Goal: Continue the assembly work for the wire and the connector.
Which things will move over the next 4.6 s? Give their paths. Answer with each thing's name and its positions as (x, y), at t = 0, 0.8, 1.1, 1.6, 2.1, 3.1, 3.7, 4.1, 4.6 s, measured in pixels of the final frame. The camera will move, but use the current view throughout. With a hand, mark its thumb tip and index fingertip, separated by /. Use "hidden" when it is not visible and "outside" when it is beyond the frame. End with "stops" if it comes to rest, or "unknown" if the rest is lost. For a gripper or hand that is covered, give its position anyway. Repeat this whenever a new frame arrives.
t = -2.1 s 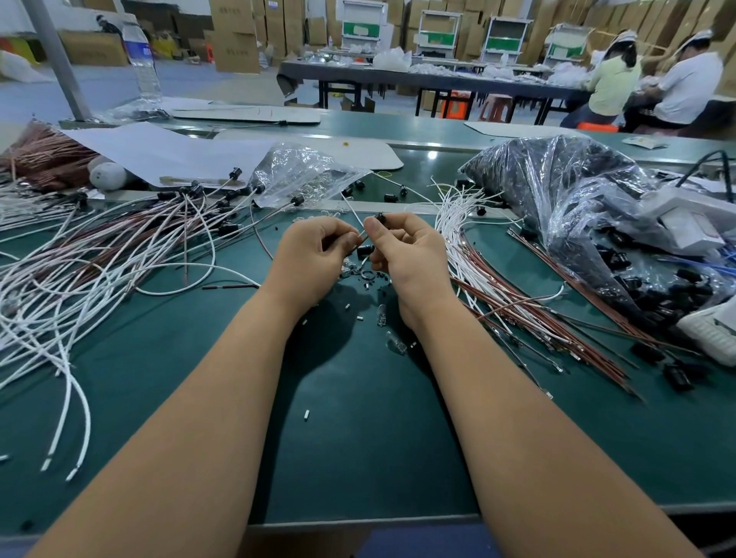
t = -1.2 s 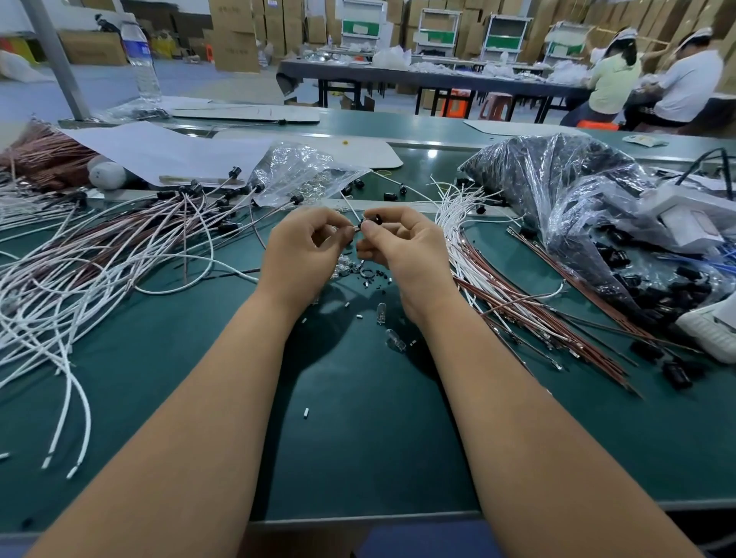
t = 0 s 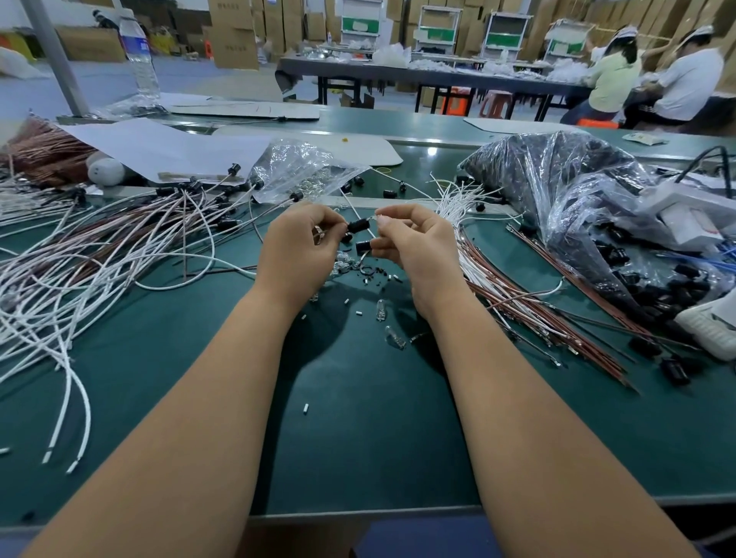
black connector with attached wires: (358, 225) (364, 226) (363, 225) (363, 218) (362, 215) (363, 207) (371, 213) (374, 214) (379, 211)
left hand: (341, 225)/(344, 225) (354, 232)/(352, 231) (355, 233)/(355, 234) (360, 223)/(357, 227) (358, 220)/(366, 217) (359, 216)/(364, 216) (357, 227)/(359, 228) (357, 231)/(364, 224) (362, 231)/(363, 229)
right hand: (379, 223)/(375, 219) (378, 224)/(375, 219) (376, 221)/(376, 218) (355, 227)/(366, 212) (365, 216)/(371, 209) (353, 219)/(364, 205) (361, 221)/(365, 217) (362, 221)/(371, 217) (366, 219)/(375, 215)

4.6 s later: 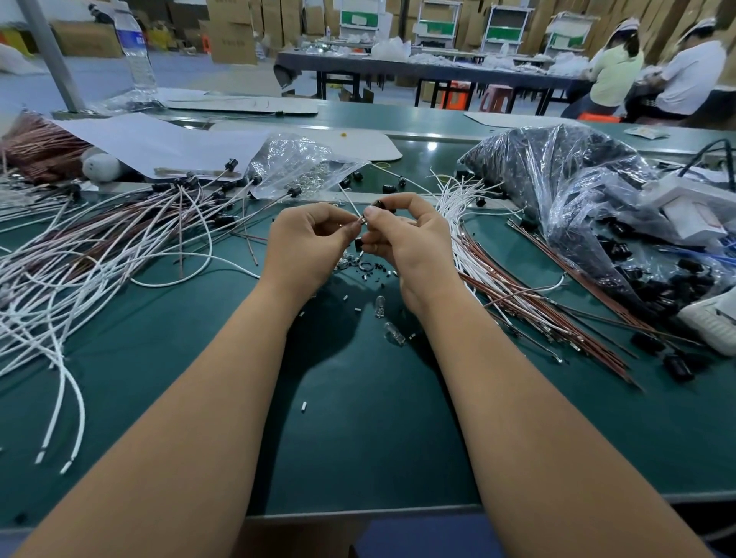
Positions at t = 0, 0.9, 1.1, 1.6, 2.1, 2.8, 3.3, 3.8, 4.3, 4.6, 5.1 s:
black connector with attached wires: (378, 206) (359, 215) (361, 218) (358, 225) (359, 220) (356, 214) (358, 224) (361, 231) (361, 230) (360, 233) (334, 212)
left hand: (361, 226)/(363, 224) (348, 216)/(349, 217) (349, 218)/(351, 224) (353, 222)/(356, 229) (345, 225)/(363, 223) (343, 222)/(349, 224) (344, 224)/(351, 228) (352, 232)/(352, 231) (353, 230)/(352, 230) (352, 233)/(351, 231) (324, 218)/(335, 212)
right hand: (365, 214)/(374, 209) (365, 218)/(368, 213) (365, 219)/(369, 215) (361, 225)/(363, 226) (362, 220)/(366, 219) (389, 212)/(390, 209) (382, 216)/(383, 216) (374, 223)/(373, 229) (373, 225)/(375, 229) (373, 230)/(373, 235) (398, 211)/(393, 210)

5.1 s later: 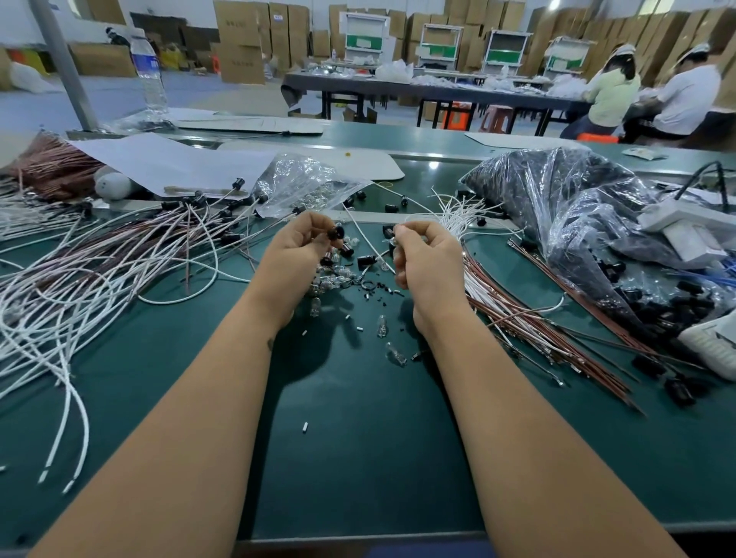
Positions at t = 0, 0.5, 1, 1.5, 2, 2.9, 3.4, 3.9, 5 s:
black connector with attached wires: (337, 232) (342, 231) (356, 243) (359, 249) (360, 255) (370, 244) (467, 211) (234, 177) (259, 218)
left hand: (327, 238)/(338, 233) (328, 242)/(341, 236) (344, 239)/(345, 257) (346, 246)/(348, 260) (348, 253)/(353, 262) (360, 247)/(363, 257) (347, 248)/(339, 268) (148, 156)/(144, 168) (323, 223)/(340, 210)
right hand: (399, 232)/(394, 232) (377, 235)/(374, 237) (384, 239)/(380, 239) (379, 242)/(378, 244) (371, 250)/(370, 251) (377, 237)/(377, 242) (476, 220)/(482, 215) (395, 238)/(390, 227) (466, 219)/(454, 217)

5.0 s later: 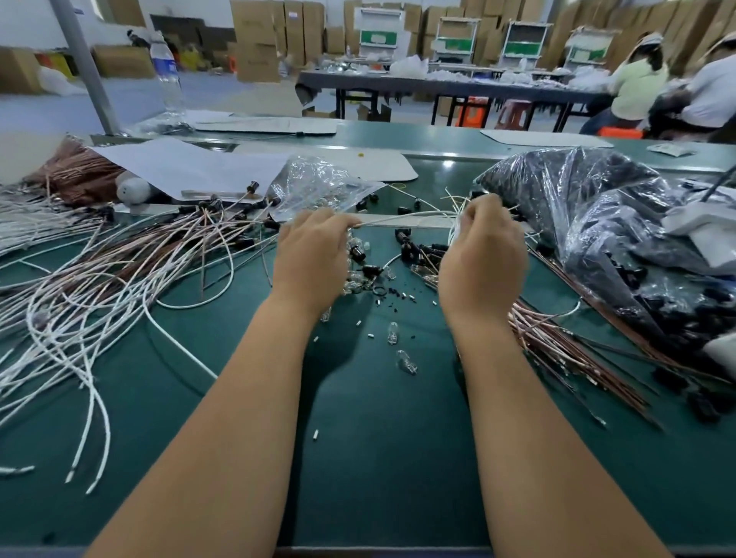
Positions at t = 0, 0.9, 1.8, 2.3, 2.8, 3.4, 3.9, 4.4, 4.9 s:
black connector: (371, 272) (371, 272) (361, 228) (370, 234) (372, 238) (385, 246) (404, 244) (414, 243) (411, 245)
white wire: (517, 247) (519, 282) (509, 281) (509, 282) (503, 279) (491, 273) (358, 235) (348, 232) (354, 235)
left hand: (335, 228)/(352, 215) (372, 247)/(368, 227) (351, 233)/(357, 222) (361, 237)/(366, 222) (369, 249)/(367, 221) (372, 248)/(374, 225) (307, 233)/(321, 211) (286, 242)/(299, 224) (318, 241)/(331, 226)
right hand: (479, 224)/(467, 222) (405, 252)/(396, 250) (409, 241)/(394, 231) (409, 238)/(394, 231) (401, 239)/(399, 243) (393, 252)/(389, 243) (412, 244)/(410, 236) (430, 249)/(425, 240) (429, 251)/(420, 242)

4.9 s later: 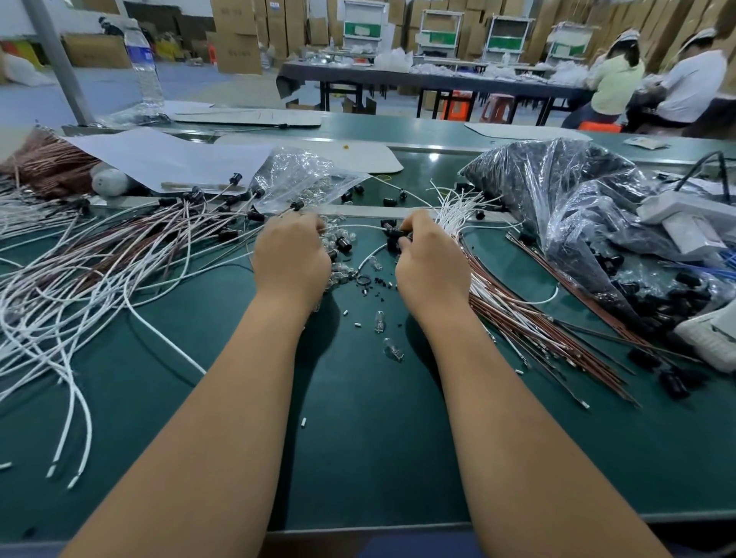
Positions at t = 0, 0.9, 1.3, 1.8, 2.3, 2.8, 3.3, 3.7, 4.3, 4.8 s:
black connector: (397, 234) (365, 233) (372, 235) (380, 233) (381, 236) (379, 241) (380, 238) (379, 239) (343, 195) (362, 213)
white wire: (339, 225) (264, 244) (261, 251) (259, 250) (260, 255) (255, 247) (256, 247) (255, 247) (247, 241) (258, 247)
brown wire: hidden hidden hidden hidden hidden hidden hidden hidden (455, 207) (433, 220)
left hand: (304, 232)/(316, 217) (348, 235)/(355, 236) (356, 237)/(359, 237) (366, 237)/(367, 239) (371, 239)/(379, 235) (369, 239)/(368, 242) (367, 235)/(369, 239) (368, 234)/(369, 239) (330, 203)/(330, 201) (351, 216)/(350, 218)
right hand: (414, 241)/(406, 232) (386, 232)/(382, 231) (394, 228)/(390, 228) (392, 226)/(389, 229) (386, 229)/(389, 230) (492, 269)/(497, 266) (490, 267)/(493, 265) (511, 247)/(517, 231) (469, 207)/(467, 202) (368, 230)/(365, 232)

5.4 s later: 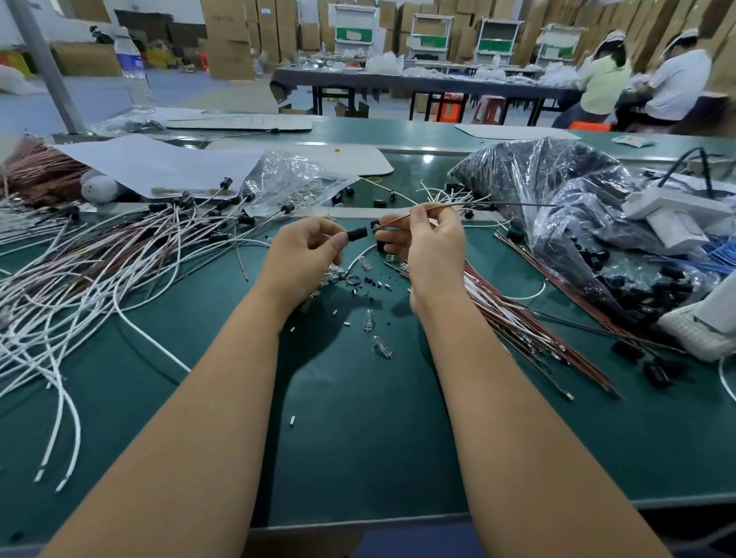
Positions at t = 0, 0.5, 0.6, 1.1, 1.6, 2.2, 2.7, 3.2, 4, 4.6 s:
black connector: (357, 234) (364, 228) (363, 229) (401, 207) (360, 219) (365, 226) (357, 227) (365, 231) (361, 225) (349, 221)
white wire: (251, 242) (253, 246) (253, 246) (316, 228) (254, 245) (255, 247) (250, 247) (252, 245) (253, 249) (246, 245)
brown wire: (463, 204) (458, 197) (448, 199) (362, 212) (333, 234) (329, 243) (323, 242) (329, 247) (251, 286) (238, 292)
left hand: (345, 235)/(347, 239) (353, 233)/(353, 234) (353, 233)/(353, 234) (292, 233)/(290, 233) (348, 229)/(355, 229) (350, 235)/(355, 229) (348, 236)/(348, 243) (350, 237)/(352, 239) (347, 230)/(347, 232) (338, 233)/(339, 231)
right hand: (419, 208)/(411, 211) (388, 214)/(384, 221) (378, 221)/(376, 226) (394, 208)/(397, 215) (364, 225)/(366, 224) (391, 215)/(391, 218) (390, 220)/(384, 220) (387, 228)/(383, 226) (365, 232)/(367, 235) (369, 251)/(356, 247)

